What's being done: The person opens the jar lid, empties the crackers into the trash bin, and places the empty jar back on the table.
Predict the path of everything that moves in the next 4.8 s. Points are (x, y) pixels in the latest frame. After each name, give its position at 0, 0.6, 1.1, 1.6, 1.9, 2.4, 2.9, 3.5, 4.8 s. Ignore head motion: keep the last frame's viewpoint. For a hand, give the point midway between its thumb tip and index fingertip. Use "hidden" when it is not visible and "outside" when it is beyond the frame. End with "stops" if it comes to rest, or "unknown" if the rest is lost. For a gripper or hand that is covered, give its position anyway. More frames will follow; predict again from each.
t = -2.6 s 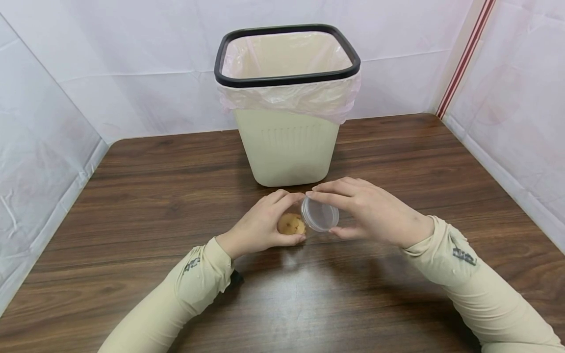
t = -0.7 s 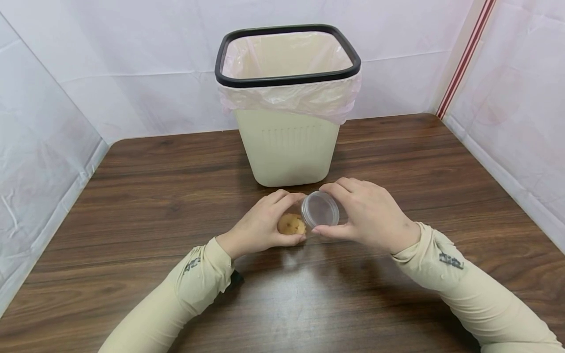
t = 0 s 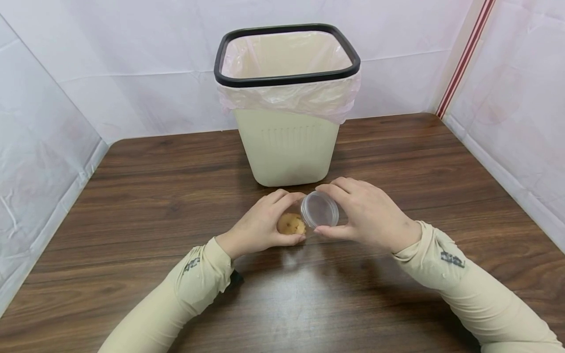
clear round jar lid: (320, 210) (321, 210) (321, 211) (321, 211) (320, 211) (322, 212) (323, 212) (325, 210) (347, 186)
right hand: (311, 210) (311, 210) (311, 210) (311, 211) (312, 211) (312, 212) (312, 212) (315, 209) (335, 184)

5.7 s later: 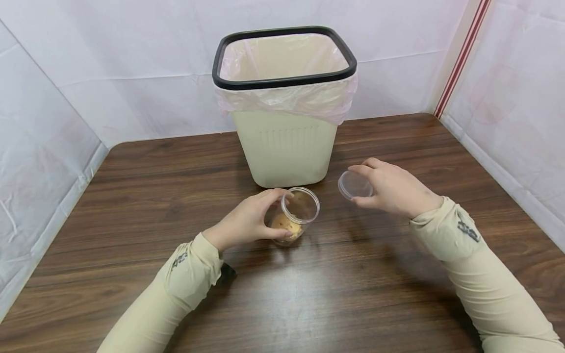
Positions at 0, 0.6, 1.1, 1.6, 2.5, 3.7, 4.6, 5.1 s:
clear round jar lid: (355, 185) (362, 185) (366, 183) (369, 184) (372, 187) stops
right hand: (344, 184) (349, 184) (353, 183) (356, 183) (359, 186) stops

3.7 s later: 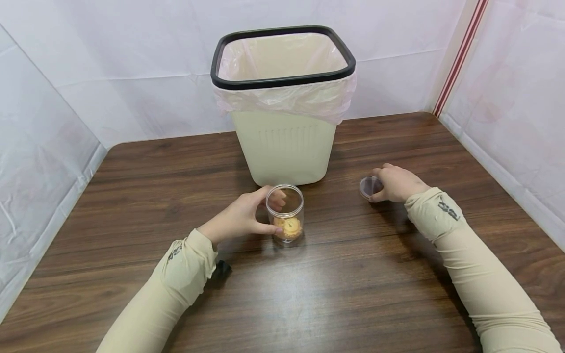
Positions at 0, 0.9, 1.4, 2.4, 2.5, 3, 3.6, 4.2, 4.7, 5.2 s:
right hand: (361, 187) (361, 187) (359, 186) (353, 176) (352, 176) (350, 172) (348, 168) (344, 158) (347, 154) (349, 143)

